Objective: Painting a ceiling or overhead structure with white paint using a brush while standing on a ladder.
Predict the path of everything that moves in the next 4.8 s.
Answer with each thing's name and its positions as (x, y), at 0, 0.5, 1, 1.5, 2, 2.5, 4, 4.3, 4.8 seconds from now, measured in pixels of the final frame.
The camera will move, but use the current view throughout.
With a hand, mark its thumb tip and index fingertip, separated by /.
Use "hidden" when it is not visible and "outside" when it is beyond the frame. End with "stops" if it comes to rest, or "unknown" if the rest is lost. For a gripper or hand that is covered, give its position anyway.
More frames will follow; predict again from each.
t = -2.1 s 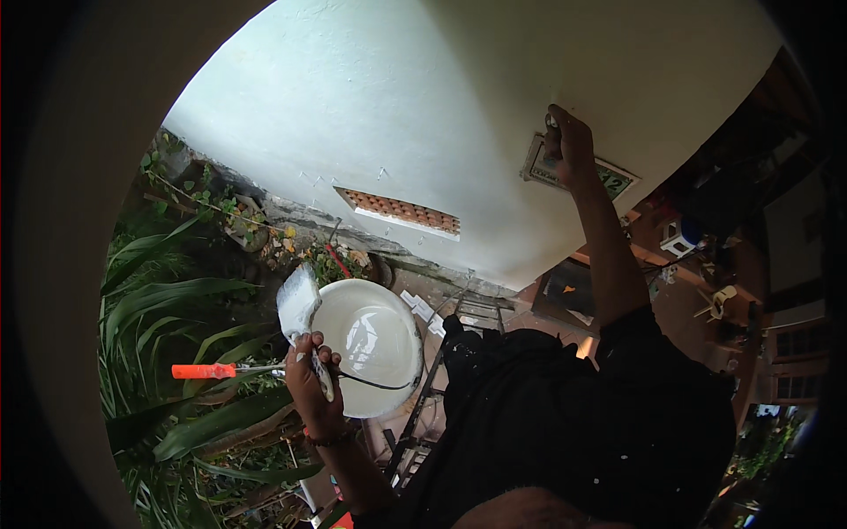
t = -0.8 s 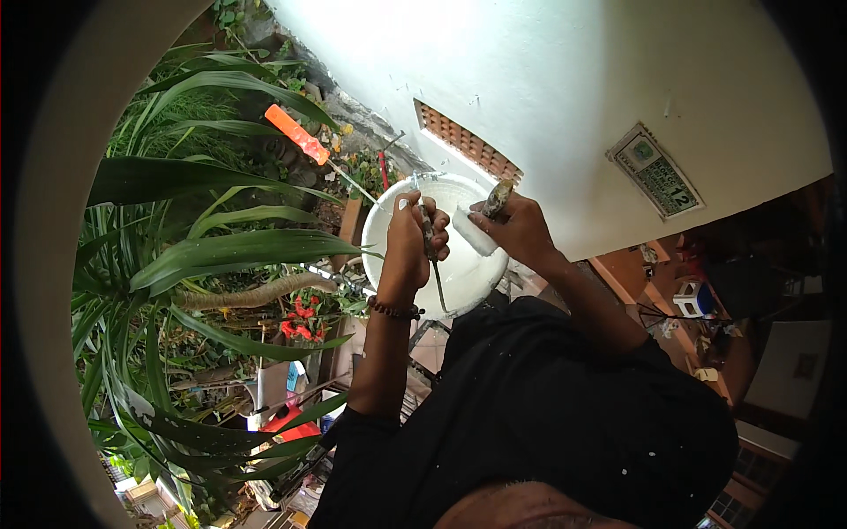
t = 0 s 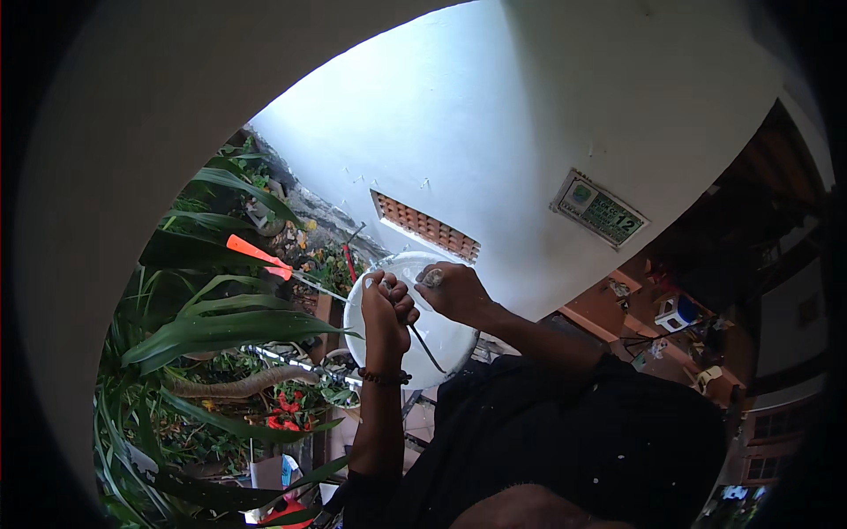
wide paintbrush: (425, 278) (448, 300) (671, 57) hidden hidden hidden hidden hidden hidden
orange-handled paint roller: (278, 267) (270, 279) (275, 274) (292, 261) (287, 264) (296, 259) (308, 255) (315, 255) (321, 251)
left hand: (379, 271)/(389, 283) (381, 267)/(387, 284) (388, 266)/(391, 283) (401, 262)/(402, 278) (396, 264)/(398, 281) (399, 267)/(401, 282) (415, 273)/(411, 289) (420, 275)/(418, 289) (424, 274)/(422, 288)
right hand: (421, 289)/(430, 285) (439, 304)/(442, 295) (680, 66)/(683, 61) unknown

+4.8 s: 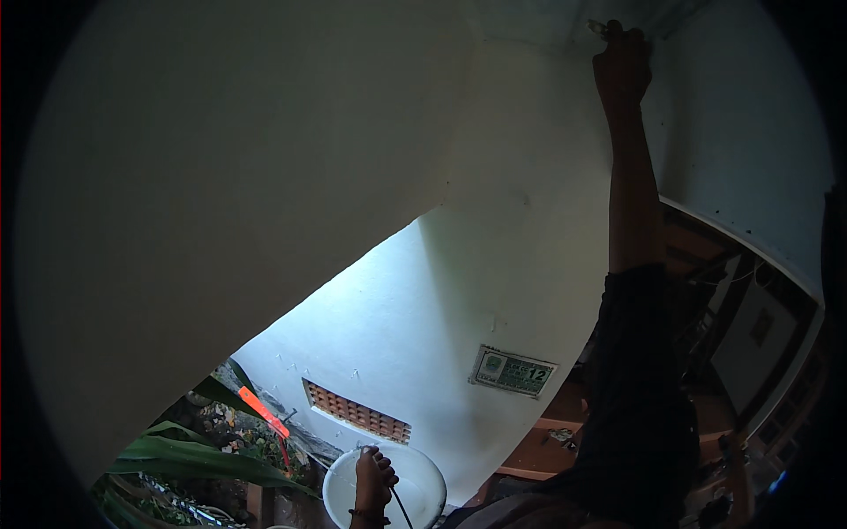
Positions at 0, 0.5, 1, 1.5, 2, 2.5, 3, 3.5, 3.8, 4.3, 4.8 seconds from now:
white paint bucket: (385, 492) (385, 490) (391, 487) (390, 487) (392, 486) (395, 491) (393, 492) (388, 492) (386, 492) (371, 488) (365, 485)
wide paintbrush: (614, 32) (616, 35) (617, 38) outside (640, 24) (602, 61) (604, 55) (669, 10) (629, 62) (622, 50) hidden
orange-handled paint roller: (279, 427) (279, 427) (284, 429) (285, 429) (287, 428) (292, 429) (293, 429) (287, 428) (280, 427) (247, 438) (234, 423)
left hand: (376, 447)/(376, 459) (376, 448)/(376, 459) (382, 448)/(383, 456) (383, 450)/(382, 458) (382, 449)/(386, 457) (389, 450)/(390, 457) (387, 452)/(386, 461) (380, 450)/(382, 458) (375, 446)/(378, 455) (354, 438)/(352, 451) (351, 417)/(357, 423)
right hand: (613, 42)/(614, 33) outside (616, 44)/(614, 31) outside (632, 33)/(635, 24) (601, 70)/(599, 59) (607, 60)/(603, 49) (677, 16)/outside (624, 60)/(626, 47) (624, 47)/(627, 39) unknown

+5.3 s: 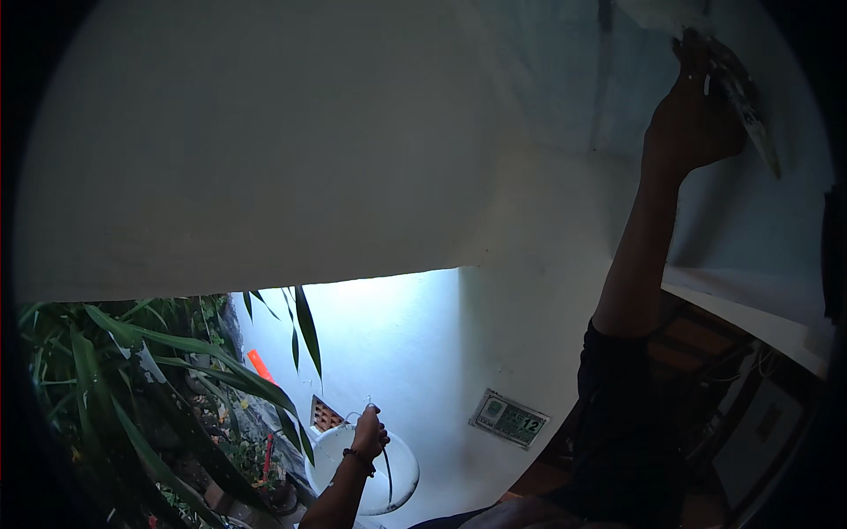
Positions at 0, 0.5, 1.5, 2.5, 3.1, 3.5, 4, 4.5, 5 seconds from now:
wide paintbrush: (701, 50) outside (620, 12) outside outside (593, 114) outside outside (633, 26)
orange-handled paint roller: (265, 373) (265, 360) (277, 378) (283, 378) (295, 386) (297, 393) (301, 389) stops
left hand: (377, 408)/(371, 419) (381, 395)/(374, 406) (381, 397)/(372, 408) (388, 401)/(380, 408) (390, 405)/(383, 414) (395, 411)/(386, 419) (398, 413)/(390, 420) stops
right hand: (680, 35)/(698, 40) (655, 3)/(664, 2) (599, 20)/(611, 20) (545, 2)/outside outside (593, 120)/(602, 119) outside unknown

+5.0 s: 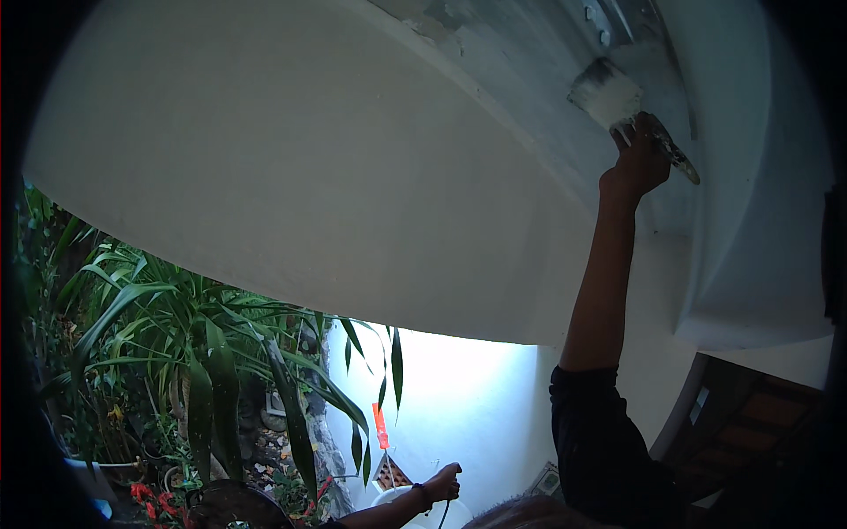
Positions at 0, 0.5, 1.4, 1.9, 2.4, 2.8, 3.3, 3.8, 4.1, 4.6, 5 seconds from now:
white paint bucket: (426, 513) (427, 514) (419, 514) (412, 502) (414, 501) (411, 504) (379, 504) (363, 505) (370, 502) (367, 502) (373, 488)
wide paintbrush: (630, 116) (662, 206) (577, 204) (582, 390) (466, 497) (445, 507) (416, 501) (394, 493) (390, 487) (395, 483) (405, 467)
orange-handled paint roller: (383, 435) (380, 436) (367, 423) (363, 407) (370, 425) (357, 411) (324, 427) (309, 424) (313, 424) (314, 417) (316, 401)
left hand: (461, 472)/(451, 477) (461, 472)/(452, 477) (456, 462)/(448, 470) (450, 455)/(447, 463) (442, 462)/(438, 471) (429, 471)/(429, 478) (391, 474)/(396, 482) (384, 475)/(380, 487) (386, 471)/(381, 481) (392, 467)/(388, 482) (396, 455)/(392, 466)
right hand: (640, 118)/(644, 118) (660, 203)/(664, 204) (573, 202)/(584, 200) (578, 415)/(583, 400) (468, 493)/(470, 492) (446, 506)/(446, 503) (419, 500)/(418, 497) (389, 500)/(390, 498) (382, 497)/(383, 495) (387, 494)/(391, 496) (396, 472)/(397, 473)

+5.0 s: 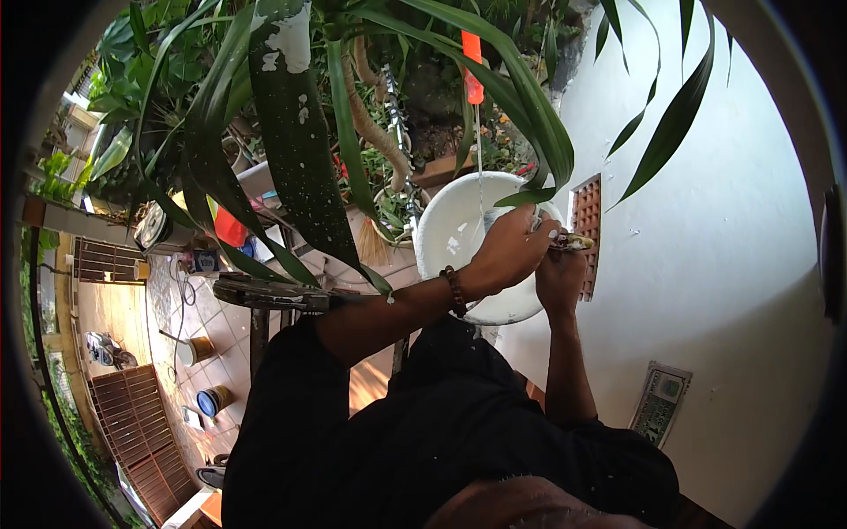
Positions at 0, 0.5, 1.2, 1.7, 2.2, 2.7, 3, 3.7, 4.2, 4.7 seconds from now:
white paint bucket: (487, 247) (477, 229) (470, 235) (480, 250) (466, 257) (465, 291) (453, 280) (334, 177) (230, 201) (226, 211)
wide paintbrush: (556, 239) (553, 216) (550, 213) (567, 234) (559, 230) (558, 245) (557, 249) (553, 257) (554, 246) (559, 247)
orange-handled paint roller: (474, 89) (443, 70) (414, 85) (419, 88) (401, 60) (398, 66) (388, 35) outside (316, 28) (310, 40)
left hand: (550, 221)/(538, 230) (549, 206)/(537, 209) (545, 205)/(529, 208) (548, 200)/(539, 206) (539, 182)/(518, 192) (509, 170)/(497, 188) (505, 138)/(486, 163) (324, 42)/(313, 58) (208, 102)/(201, 130) (189, 134)/(191, 126)
right hand: (540, 239)/(541, 240) (535, 219)/(535, 218) (527, 221)/(530, 196) (554, 229)/(554, 221) (575, 235)/(575, 220) (592, 259)/(589, 240) (593, 261)/(594, 240) (590, 267)/(596, 248) (589, 259)/(595, 237) (592, 259)/(597, 237)

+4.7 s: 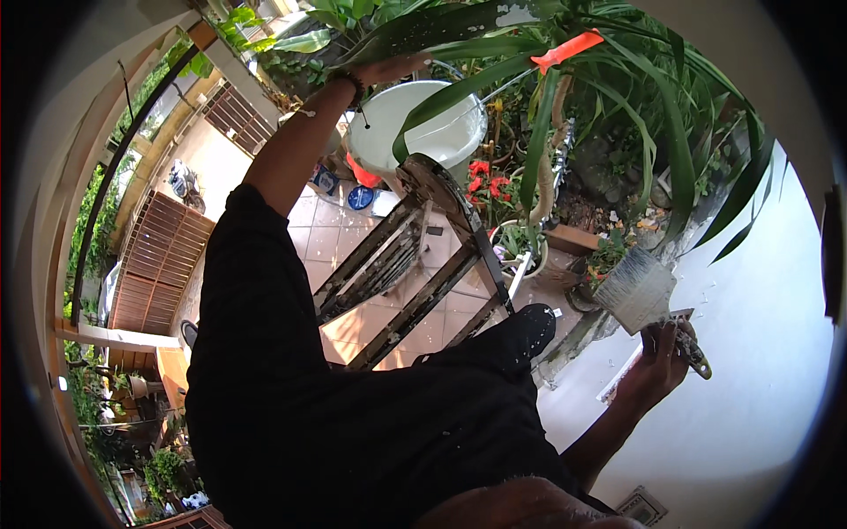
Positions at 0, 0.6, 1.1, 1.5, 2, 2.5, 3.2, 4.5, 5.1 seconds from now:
white paint bucket: (417, 132) (366, 131) (287, 202) (270, 239) (306, 228) (318, 219) (333, 228) stops
wide paintbrush: (654, 308) (654, 309) (654, 297) (657, 271) (653, 243) (409, 169) (354, 187) (342, 209) (339, 213)
orange-handled paint roller: (552, 57) (501, 75) (386, 107) (326, 96) (258, 110) (309, 76) (336, 81) (367, 72) (370, 73)
left hand: (430, 57)/(428, 55) (363, 71)/(355, 66) (270, 131)/(262, 142) (236, 160)/(229, 178) (250, 161)/(259, 160) (281, 153)/(294, 151) (308, 163)/(311, 166) (309, 172)/(310, 172) (311, 162)/(310, 175)
right hand: (674, 328)/(683, 318) (674, 325)/(683, 316) (678, 313)/(684, 305) (678, 286)/(686, 278) (689, 266)/(695, 249) (426, 192)/(440, 158) (355, 204)/(361, 191) (351, 216)/(345, 205) (352, 224)/(344, 213)

